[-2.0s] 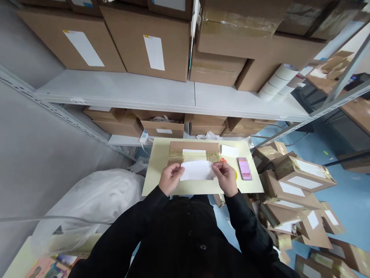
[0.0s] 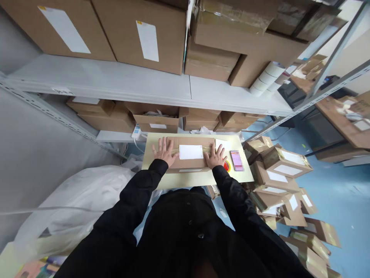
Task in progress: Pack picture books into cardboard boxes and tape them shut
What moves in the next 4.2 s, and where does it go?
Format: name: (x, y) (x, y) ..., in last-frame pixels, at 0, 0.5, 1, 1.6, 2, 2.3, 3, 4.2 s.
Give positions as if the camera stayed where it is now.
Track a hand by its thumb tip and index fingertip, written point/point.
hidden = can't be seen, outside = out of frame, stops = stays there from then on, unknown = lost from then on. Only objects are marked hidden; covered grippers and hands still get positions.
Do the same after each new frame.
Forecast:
white shipping label: (191, 152) (191, 152) (188, 155) (228, 174) (321, 221) (341, 253) hidden hidden
flat taped cardboard box: (190, 154) (190, 154) (187, 157) (220, 174) (315, 219) (323, 242) hidden hidden
left hand: (177, 152)/(171, 141) (166, 154)/(161, 150) (165, 156)/(162, 154) (201, 164)/(194, 159) (287, 208)/(286, 193) (290, 215)/(289, 195) (203, 181)/(199, 175) (223, 171)/(216, 166)
right hand: (205, 153)/(213, 145) (216, 152)/(219, 156) (204, 164)/(211, 160) (258, 191)/(259, 187) (360, 268)/outside (348, 260)/outside (239, 178)/(241, 173) (225, 167)/(226, 161)

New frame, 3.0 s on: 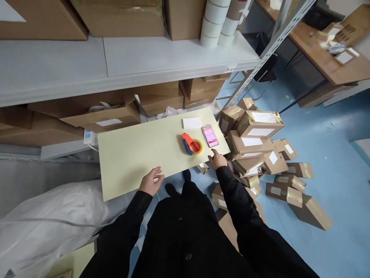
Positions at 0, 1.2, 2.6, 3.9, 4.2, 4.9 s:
orange and blue tape dispenser: (191, 144) (190, 143) (177, 44) stops
left hand: (164, 175)/(161, 168) (193, 154)/(186, 149) (114, 203)/(112, 203) outside outside outside
right hand: (210, 157)/(212, 150) (196, 147)/(197, 141) (150, 89)/(148, 77) outside outside outside

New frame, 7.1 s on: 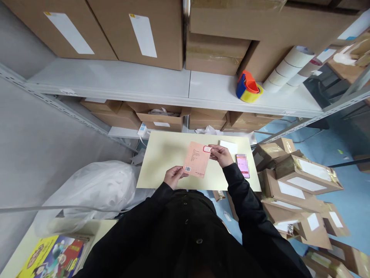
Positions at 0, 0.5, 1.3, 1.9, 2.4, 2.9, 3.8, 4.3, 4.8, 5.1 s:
small pink picture book: (197, 159) (202, 160) (197, 159) (191, 158) (181, 154) (157, 143) stops
left hand: (185, 170)/(185, 170) (190, 170)/(188, 169) (183, 167)/(188, 169) (182, 170)/(181, 168) (175, 169)/(172, 162) (153, 154)/(154, 150) (138, 179)/(139, 176) (110, 213)/(110, 207) (111, 213)/(103, 203) (105, 211)/(107, 201)
right hand: (211, 150)/(209, 147) (215, 150)/(213, 148) (207, 151)/(205, 148) (201, 168)/(198, 159) (190, 163)/(189, 155) (165, 149)/(162, 147) (160, 171)/(156, 168) (119, 201)/(116, 202) (114, 199)/(114, 199) (109, 196)/(107, 191)

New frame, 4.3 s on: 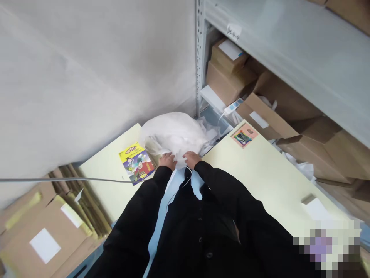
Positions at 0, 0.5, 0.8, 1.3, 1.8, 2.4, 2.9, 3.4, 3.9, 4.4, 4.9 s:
left hand: (175, 162)/(176, 157) (173, 161)/(172, 148) (172, 156)/(176, 150) (176, 149)/(177, 150) (172, 154)/(176, 151) (178, 164)/(182, 156) (171, 154)/(173, 149) (169, 154)/(169, 146) (172, 156)/(167, 140) (177, 188)/(185, 170) (170, 145)/(166, 136)
right hand: (186, 161)/(182, 158) (181, 154)/(180, 153) (183, 151)/(183, 145) (177, 154)/(183, 142) (196, 163)/(192, 156) (188, 158)/(187, 160) (182, 162)/(181, 144) (176, 155)/(179, 141) (173, 147)/(174, 143) (191, 185)/(190, 172) (179, 133)/(181, 132)

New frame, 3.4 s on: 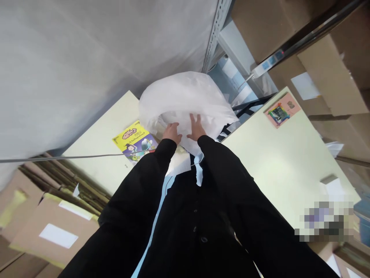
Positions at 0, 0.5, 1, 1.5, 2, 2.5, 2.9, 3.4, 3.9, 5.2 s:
white foam wrapping sheet: hidden hidden hidden (189, 116) (193, 130) (210, 108) (260, 104) (254, 136) (229, 139) (232, 148)
left hand: (180, 135)/(179, 124) (187, 139)/(177, 117) (201, 180)/(204, 156) (185, 125)/(177, 111) (185, 132)/(183, 130) (194, 117)/(188, 72) (361, 139)/(310, 129) (280, 150)/(274, 151) (250, 144)/(250, 132) (265, 114)/(267, 110)
right hand: (188, 135)/(190, 116) (187, 127)/(187, 120) (217, 176)/(212, 159) (194, 106)/(195, 105) (192, 134)/(195, 134) (280, 103)/(264, 99) (364, 230)/(359, 196) (331, 197)/(331, 192) (287, 178)/(304, 171) (282, 121)/(280, 118)

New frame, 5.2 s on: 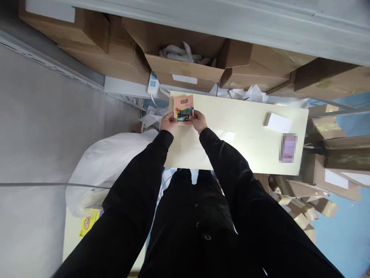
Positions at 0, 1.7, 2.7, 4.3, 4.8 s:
small pink picture book: (183, 110) (220, 150) (212, 148) (193, 145) (185, 123)
white foam wrapping sheet: (199, 144) (199, 144) (203, 138) (192, 137) (186, 117)
left hand: (175, 119)/(176, 114) (212, 163)/(215, 155) (202, 149)/(203, 145) (188, 156)/(183, 145) (179, 138)/(177, 126)
right hand: (189, 114)/(189, 111) (224, 152)/(227, 150) (218, 155)/(221, 146) (199, 158)/(202, 148) unknown

